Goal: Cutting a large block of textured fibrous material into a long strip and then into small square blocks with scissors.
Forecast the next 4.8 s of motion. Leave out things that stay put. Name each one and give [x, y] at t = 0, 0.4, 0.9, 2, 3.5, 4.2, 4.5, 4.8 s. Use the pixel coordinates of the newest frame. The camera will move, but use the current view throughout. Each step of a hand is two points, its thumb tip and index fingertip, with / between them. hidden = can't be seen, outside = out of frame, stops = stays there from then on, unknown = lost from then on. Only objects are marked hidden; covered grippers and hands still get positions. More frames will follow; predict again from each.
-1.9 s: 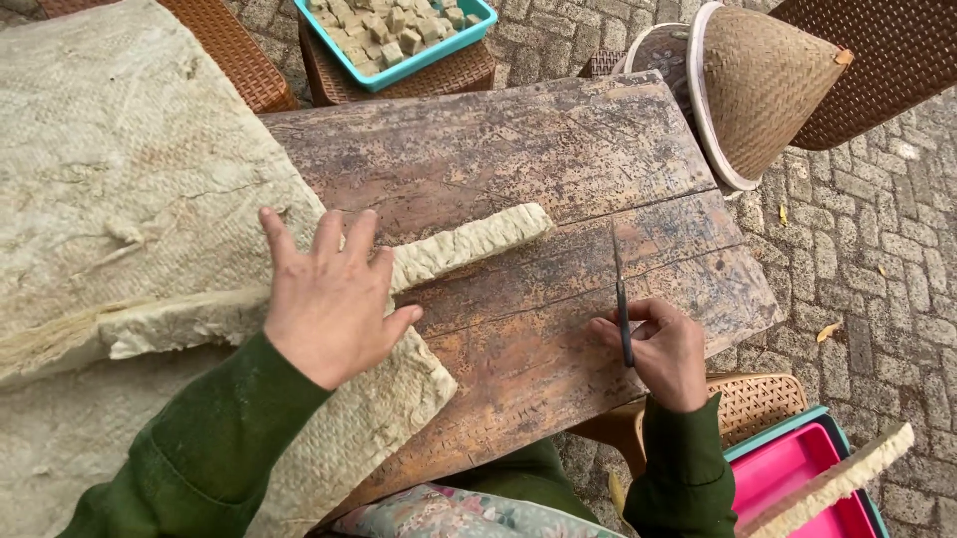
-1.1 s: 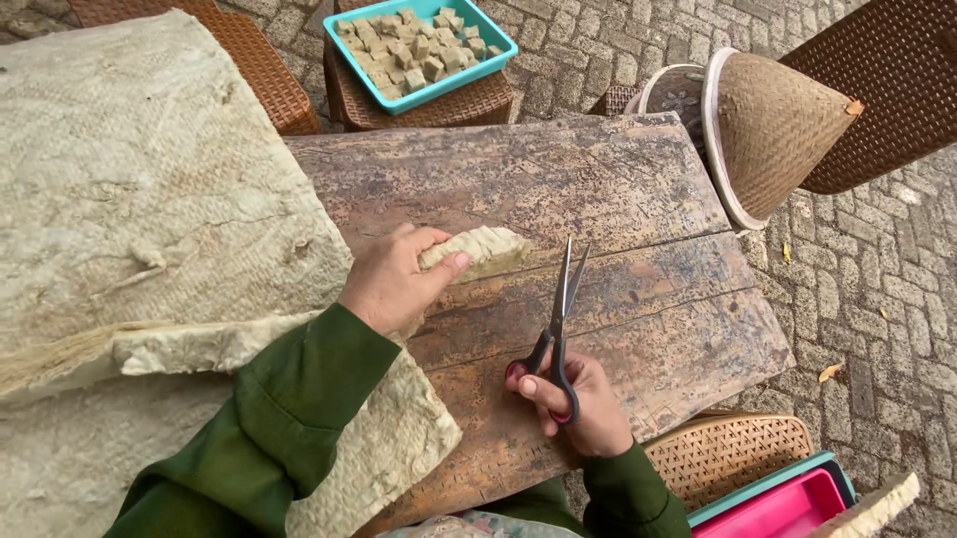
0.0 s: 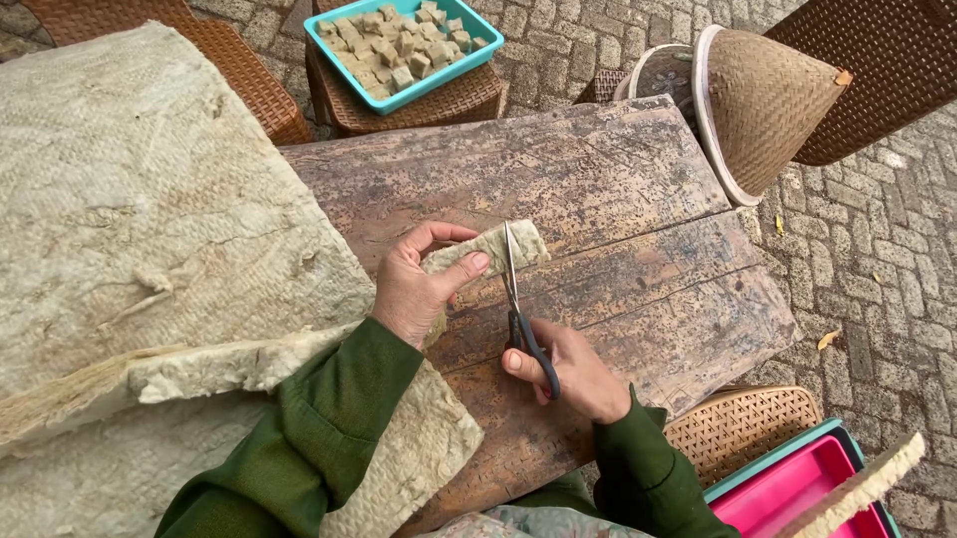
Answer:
black-handled scissors: [517, 317] [525, 330] [530, 336] [544, 337] [494, 296] [510, 325] stops
long pale fibrous strip: [446, 266] [460, 276] [469, 280] [455, 331] [436, 322] stops
left hand: [482, 257]/[474, 241] [495, 275]/[487, 263] [505, 280]/[497, 273] [497, 288]/[500, 278] [452, 261]/[472, 243] [482, 278]/[466, 230] [479, 280]/[459, 235] [478, 281]/[458, 239]
right hand: [508, 361]/[512, 360] [513, 369]/[524, 385] [518, 370]/[530, 395] [534, 374]/[545, 393] [475, 353]/[472, 326] [498, 381]/[512, 359] [492, 385]/[511, 365] [490, 385]/[518, 369]

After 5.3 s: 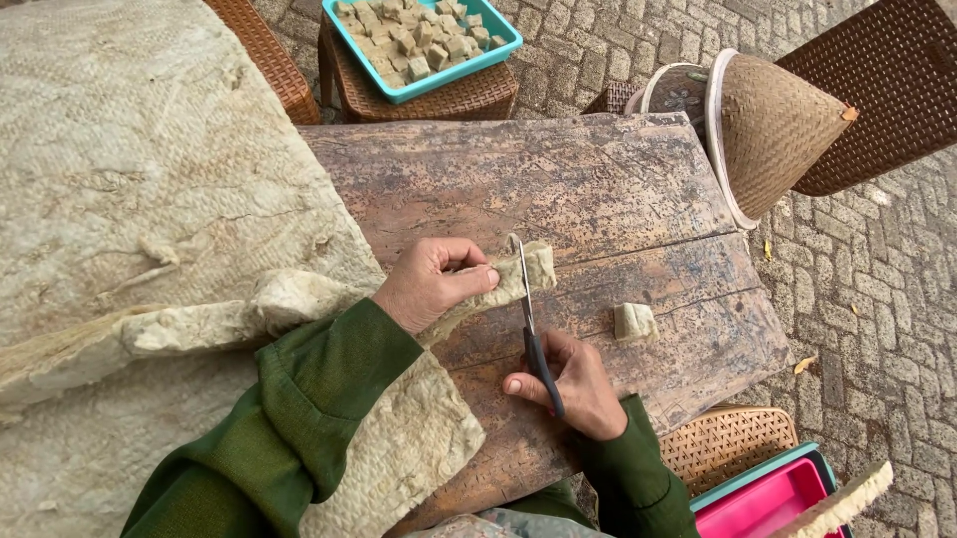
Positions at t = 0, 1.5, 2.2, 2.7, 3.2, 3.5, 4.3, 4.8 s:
left hand: [495, 279]/[489, 285] [487, 292]/[482, 300] [493, 306]/[492, 305] [492, 295]/[490, 295] [480, 260]/[474, 250] [488, 269]/[481, 259] [491, 283]/[473, 272] [494, 292]/[477, 283]
right hand: [509, 387]/[530, 371] [519, 380]/[537, 391] [537, 386]/[544, 388] [551, 392]/[545, 396] [538, 411]/[535, 389] [524, 408]/[525, 389] [503, 396]/[525, 390] [495, 379]/[518, 390]

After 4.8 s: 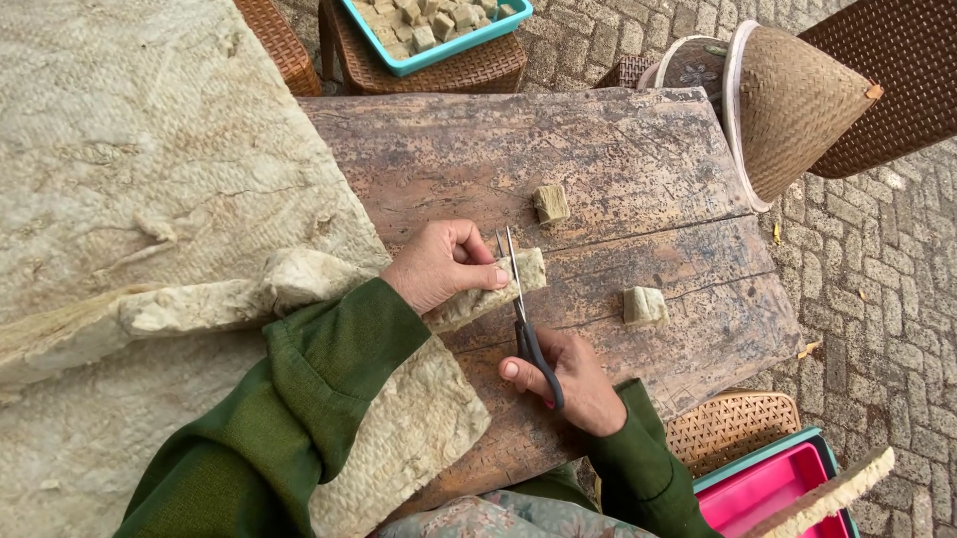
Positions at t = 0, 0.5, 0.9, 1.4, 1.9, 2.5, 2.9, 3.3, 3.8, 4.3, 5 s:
black-handled scissors: [522, 321] [531, 323] [533, 323] [548, 336] [536, 339] [544, 331] [539, 337] [532, 327] [528, 330] [525, 317] [524, 317]
long pale fibrous strip: [453, 312] [456, 313] [458, 318] [457, 303] [461, 292] [463, 304] [459, 296] [460, 305] [460, 306] [461, 307] [463, 313]
left hand: [503, 277]/[485, 268] [496, 291]/[479, 288] [503, 299]/[490, 297] [491, 274]/[488, 265] [496, 255]/[483, 210] [496, 277]/[496, 225] [496, 269]/[488, 214] [502, 279]/[491, 223] [496, 280]/[485, 268] [499, 286]/[498, 281] [500, 296]/[496, 291]
right hand: [503, 366]/[526, 377] [515, 369]/[531, 377] [515, 364]/[531, 374] [546, 391]/[542, 385] [534, 413]/[536, 385] [527, 389]/[539, 380] [539, 398]/[542, 384] [522, 384]/[538, 376] [509, 379]/[535, 381] [514, 369]/[525, 369] [511, 362]/[520, 373]

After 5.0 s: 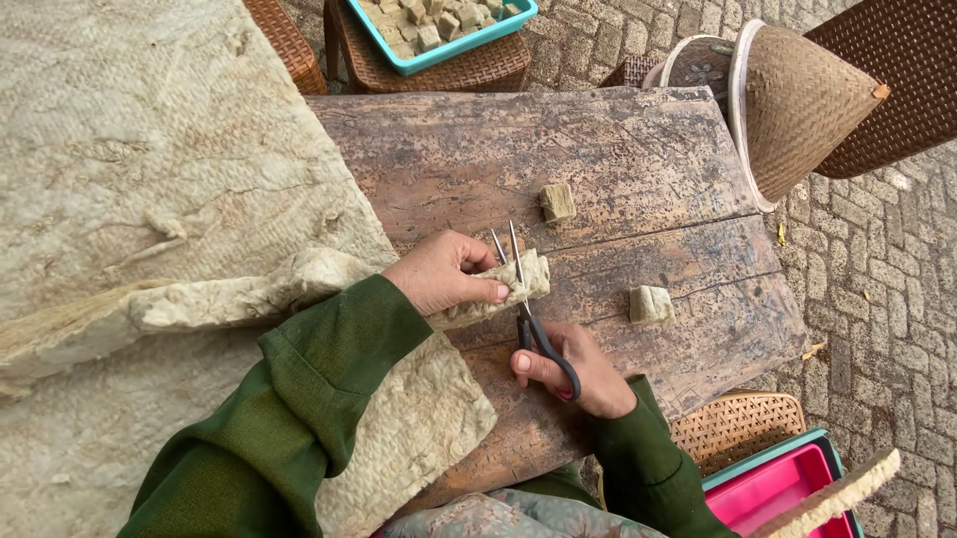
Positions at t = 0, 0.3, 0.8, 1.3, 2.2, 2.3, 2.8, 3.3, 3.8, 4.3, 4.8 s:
black-handled scissors: [528, 317] [529, 316] [535, 321] [529, 336] [529, 325] [529, 325] [528, 328] [529, 322] [531, 313] [536, 321] [524, 337]
long pale fibrous strip: [467, 312] [467, 311] [464, 301] [450, 274] [474, 290] [476, 293] [470, 293] [469, 302] [473, 303] [468, 297] [453, 272]
left hand: [504, 295]/[500, 290] [504, 285]/[495, 283] [479, 282]/[491, 250] [481, 238]/[476, 197] [498, 267]/[478, 234] [502, 270]/[474, 259] [507, 272]/[502, 275] [505, 279]/[496, 284] [498, 286]/[493, 287] [494, 272]/[489, 260] [477, 246]/[477, 206]
right hand: [515, 362]/[524, 373] [508, 359]/[526, 369] [526, 371]/[534, 375] [538, 399]/[521, 384] [512, 380]/[526, 376] [510, 379]/[522, 377] [509, 378]/[529, 376] [507, 367]/[523, 371] [519, 357]/[525, 365] [530, 367]/[540, 382] [522, 400]/[523, 384]

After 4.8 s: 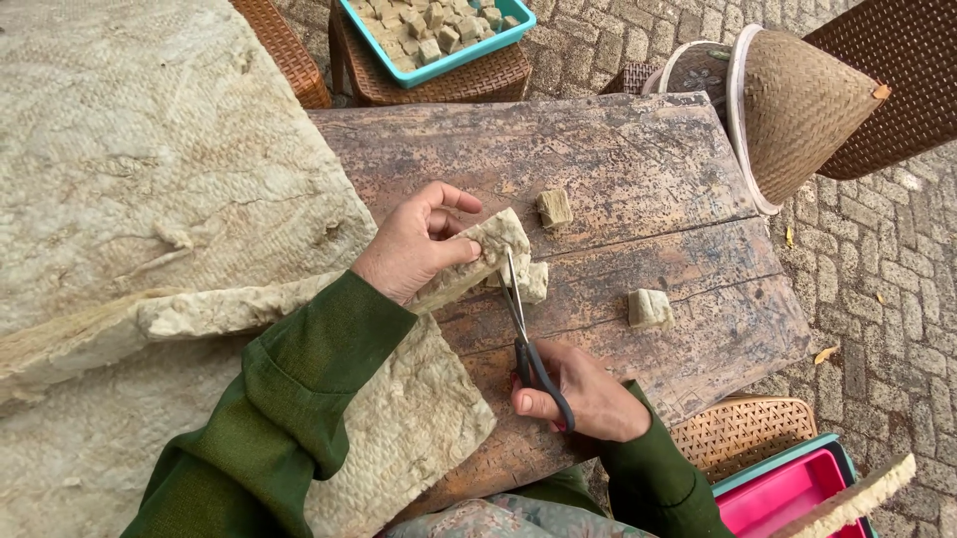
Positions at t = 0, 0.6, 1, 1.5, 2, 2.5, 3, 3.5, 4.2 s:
black-handled scissors: [523, 341] [521, 320] [525, 324] [521, 326] [531, 318] [522, 333] [515, 317] [518, 321] [514, 315]
long pale fibrous strip: [453, 278] [467, 261] [461, 298] [460, 297] [464, 300] [437, 267] [444, 288] [446, 291] [453, 310]
small pale fibrous cube: hidden hidden hidden hidden hidden [547, 309] [567, 314] stops
left hand: [476, 251]/[476, 212] [480, 267]/[463, 227] [489, 275]/[480, 278] [490, 276]/[480, 281] [480, 279]/[475, 289] [462, 240]/[461, 204] [477, 261]/[471, 221] [481, 275]/[472, 272] [484, 292]/[478, 290]
right hand: [521, 403]/[524, 389] [499, 368]/[526, 372] [517, 378]/[531, 372] [505, 376]/[525, 380] [513, 365]/[525, 376] [530, 386]/[515, 384] [501, 367]/[515, 364] [505, 373]/[521, 369] [501, 366]/[509, 374]

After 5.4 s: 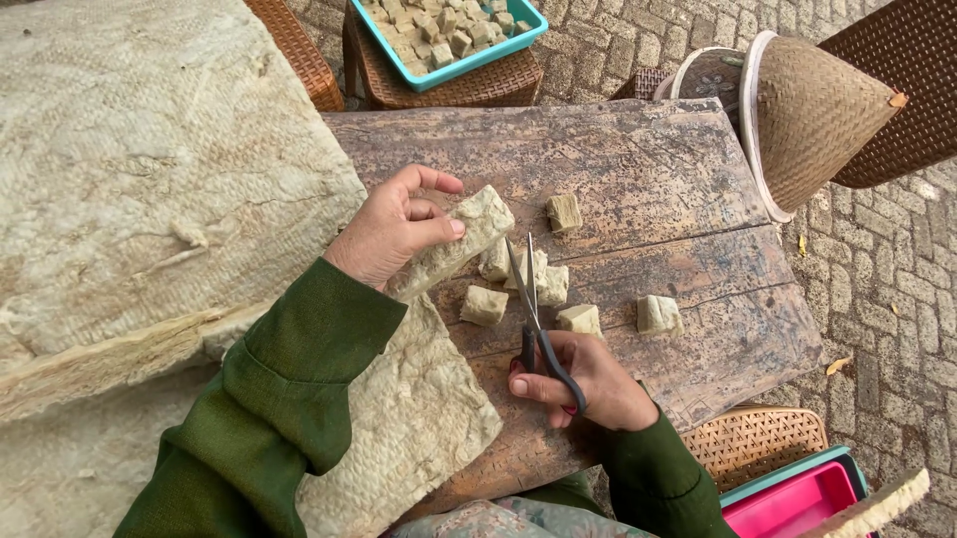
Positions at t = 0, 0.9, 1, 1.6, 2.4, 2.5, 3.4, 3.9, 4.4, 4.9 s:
long pale fibrous strip: [437, 262] [453, 294] [453, 296] [462, 304] [468, 303] [468, 302] [451, 268] [464, 288] [466, 292] [472, 301]
left hand: [461, 226]/[456, 190] [487, 263]/[477, 222] [489, 263]/[476, 220] [495, 279]/[479, 228] [492, 286]/[479, 287] [489, 284]/[479, 287] [474, 241]/[474, 208] [487, 262]/[480, 222] [488, 266]/[478, 219] [493, 277]/[483, 227]
right hand: [514, 386]/[523, 377] [505, 379]/[521, 371] [501, 378]/[521, 376] [504, 374]/[519, 381] [508, 359]/[524, 382] [509, 360]/[524, 380] [527, 397]/[508, 378] [519, 403]/[526, 384] [505, 376]/[517, 383] [511, 374]/[530, 372]

